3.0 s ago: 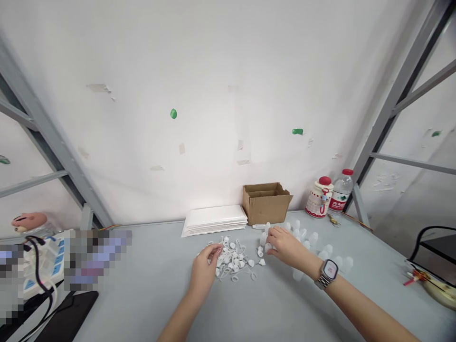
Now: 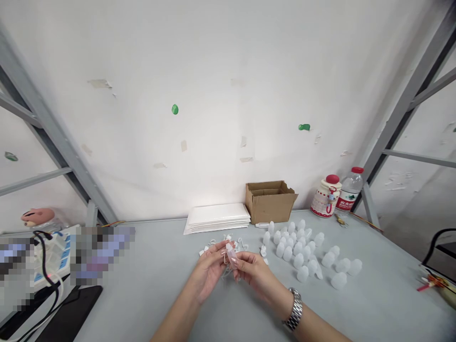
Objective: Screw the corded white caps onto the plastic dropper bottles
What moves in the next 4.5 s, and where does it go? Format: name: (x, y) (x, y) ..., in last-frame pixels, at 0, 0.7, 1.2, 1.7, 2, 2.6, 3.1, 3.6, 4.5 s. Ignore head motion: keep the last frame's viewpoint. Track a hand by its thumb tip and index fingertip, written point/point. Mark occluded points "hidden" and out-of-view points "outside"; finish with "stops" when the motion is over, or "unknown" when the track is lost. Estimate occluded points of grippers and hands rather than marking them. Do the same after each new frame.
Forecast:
translucent plastic dropper bottle: (232, 255) (231, 254) (232, 257) (233, 259) (231, 255) (233, 257) (233, 265) (233, 255) (255, 230)
white cap tether cord: hidden (226, 270) (226, 268) (226, 267) (226, 266) hidden hidden (233, 274) (247, 237)
left hand: (226, 249)/(229, 241) (225, 247)/(229, 239) (226, 251)/(229, 241) (225, 251)/(232, 243) (225, 247)/(229, 240) (227, 252)/(235, 246) (227, 256)/(230, 251) (221, 245)/(230, 241) (227, 246)/(225, 247)
right hand: (233, 260)/(230, 264) (235, 260)/(233, 260) (236, 263)/(234, 263) (240, 264)/(234, 262) (236, 256)/(232, 256) (237, 259)/(235, 262) (235, 264)/(232, 265) (240, 256)/(237, 255) (258, 232)/(258, 230)

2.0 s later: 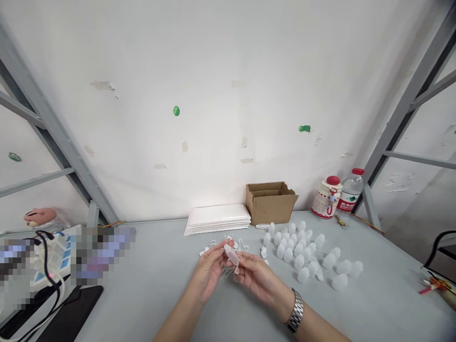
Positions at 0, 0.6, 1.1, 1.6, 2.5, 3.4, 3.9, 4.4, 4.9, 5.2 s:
translucent plastic dropper bottle: (232, 256) (234, 258) (233, 266) (233, 256) (255, 231) (250, 234) (247, 238) (240, 248) stops
white cap tether cord: (227, 267) hidden hidden (233, 275) (247, 238) (243, 239) (241, 239) (238, 240) (240, 238) (241, 238)
small white cap: hidden hidden hidden hidden hidden (229, 265) (226, 253) (235, 259) stops
left hand: (225, 247)/(229, 241) (227, 253)/(235, 247) (227, 256)/(230, 252) (222, 245)/(230, 241) (227, 247)/(226, 248) (227, 268)/(232, 265) (228, 254)/(228, 250) (234, 261)/(229, 250) (233, 259)/(228, 245) (233, 258)/(229, 244)
right hand: (236, 257)/(232, 257) (238, 260)/(235, 262) (235, 264)/(232, 266) (240, 257)/(237, 256) (258, 233)/(258, 231) (255, 236)/(253, 232) (248, 242)/(249, 235) (249, 257)/(245, 245) stops

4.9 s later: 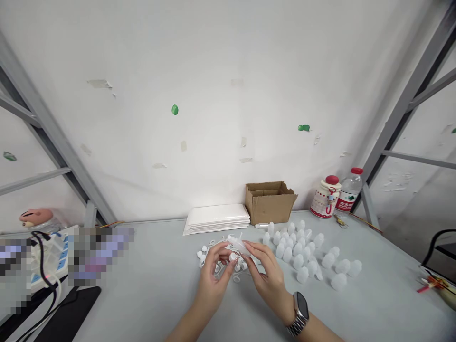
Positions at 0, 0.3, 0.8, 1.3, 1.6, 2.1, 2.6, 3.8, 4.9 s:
translucent plastic dropper bottle: (239, 247) (239, 248) (238, 247) (239, 249) (238, 248) (247, 255) (233, 259) stops
white cap tether cord: (239, 237) (240, 237) (240, 238) (239, 241) (235, 244) (229, 250) (223, 250) hidden hidden
small white cap: (233, 257) (232, 256) (231, 254) (235, 258) (234, 257) (218, 251) (219, 249) (222, 245) (224, 250)
left hand: (233, 259)/(228, 245) (232, 258)/(229, 244) (230, 258)/(229, 245) (234, 262)/(232, 243) (234, 262)/(232, 239) (221, 254)/(222, 245) (221, 249)/(222, 247) (224, 246)/(227, 245) (227, 248)/(228, 248)
right hand: (249, 257)/(244, 245) (248, 257)/(243, 246) (247, 257)/(241, 247) (247, 258)/(241, 247) (248, 258)/(242, 246) (255, 267)/(255, 255) (240, 271)/(236, 258) (235, 254)/(231, 264) (229, 263)/(236, 264)

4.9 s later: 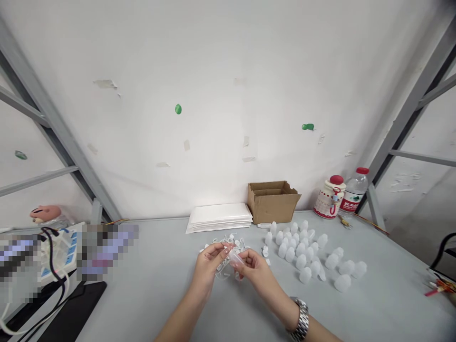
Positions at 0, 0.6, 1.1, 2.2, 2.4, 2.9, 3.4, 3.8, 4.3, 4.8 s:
translucent plastic dropper bottle: (237, 259) (235, 261) (252, 242) (241, 256) stops
white cap tether cord: hidden (236, 270) hidden (223, 251) (223, 251) (225, 251) (225, 247) stops
small white cap: (227, 249) (237, 240) (245, 233) (232, 248) stops
left hand: (229, 247)/(230, 247) (231, 249)/(232, 247) (227, 244)/(231, 243) (223, 245)/(222, 243) (223, 245)/(222, 243) (223, 245)/(223, 243) (224, 245)/(225, 245) (225, 246)/(226, 245) (222, 240)/(226, 242) (225, 242)/(230, 244)
right hand: (231, 262)/(238, 263) (233, 263)/(233, 272) (249, 244)/(250, 243) (241, 261)/(239, 255) (241, 261)/(239, 256) (242, 261)/(239, 257) (243, 259)/(240, 256) (242, 260)/(239, 258) (240, 257)/(240, 258) (237, 259)/(237, 264)

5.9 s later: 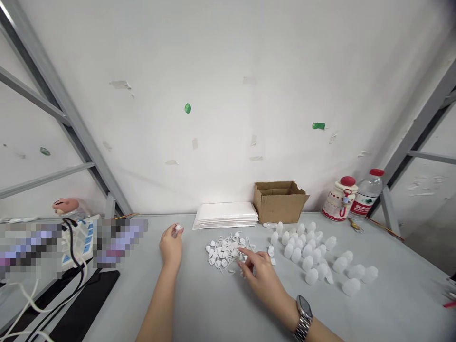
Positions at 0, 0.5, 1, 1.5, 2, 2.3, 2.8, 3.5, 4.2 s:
translucent plastic dropper bottle: (274, 238) (274, 238) (263, 252) (251, 266) (238, 282) (242, 260) (248, 248) (241, 259) (237, 265)
left hand: (181, 228)/(179, 224) (185, 226)/(177, 221) (228, 244)/(230, 238) (237, 255)/(237, 249) (233, 245)/(234, 248) (231, 241)/(228, 244) (230, 242)/(231, 241) (224, 234)/(224, 236) (227, 236)/(227, 241)
right hand: (240, 261)/(236, 251) (240, 261)/(237, 250) (277, 235)/(274, 226) (268, 238)/(266, 235) (243, 286)/(232, 285) (240, 263)/(236, 260) (245, 250)/(245, 254) (238, 261)/(239, 267) (235, 271)/(237, 276)

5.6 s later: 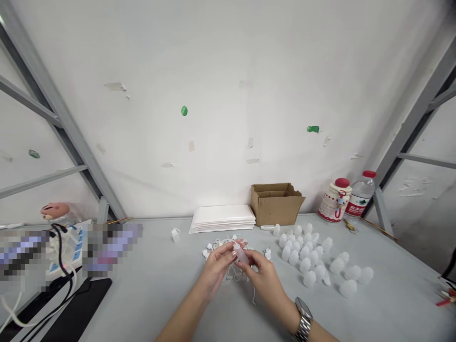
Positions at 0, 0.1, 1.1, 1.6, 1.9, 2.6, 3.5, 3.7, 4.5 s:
translucent plastic dropper bottle: (241, 254) (241, 253) (240, 257) (237, 256) (238, 258) (236, 266) (236, 257) stops
left hand: (237, 251)/(241, 243) (237, 251)/(242, 240) (235, 251)/(241, 249) (230, 250)/(240, 243) (230, 252)/(240, 244) (232, 254)/(233, 252) (236, 251)/(242, 242) (232, 254)/(241, 242) (233, 252)/(241, 249)
right hand: (239, 260)/(237, 254) (239, 259)/(237, 254) (243, 264)/(237, 257) (235, 262)/(233, 263) (240, 263)/(239, 273) (241, 269)/(231, 274) (236, 264)/(232, 264) (235, 266)/(235, 262) (234, 267)/(236, 267)

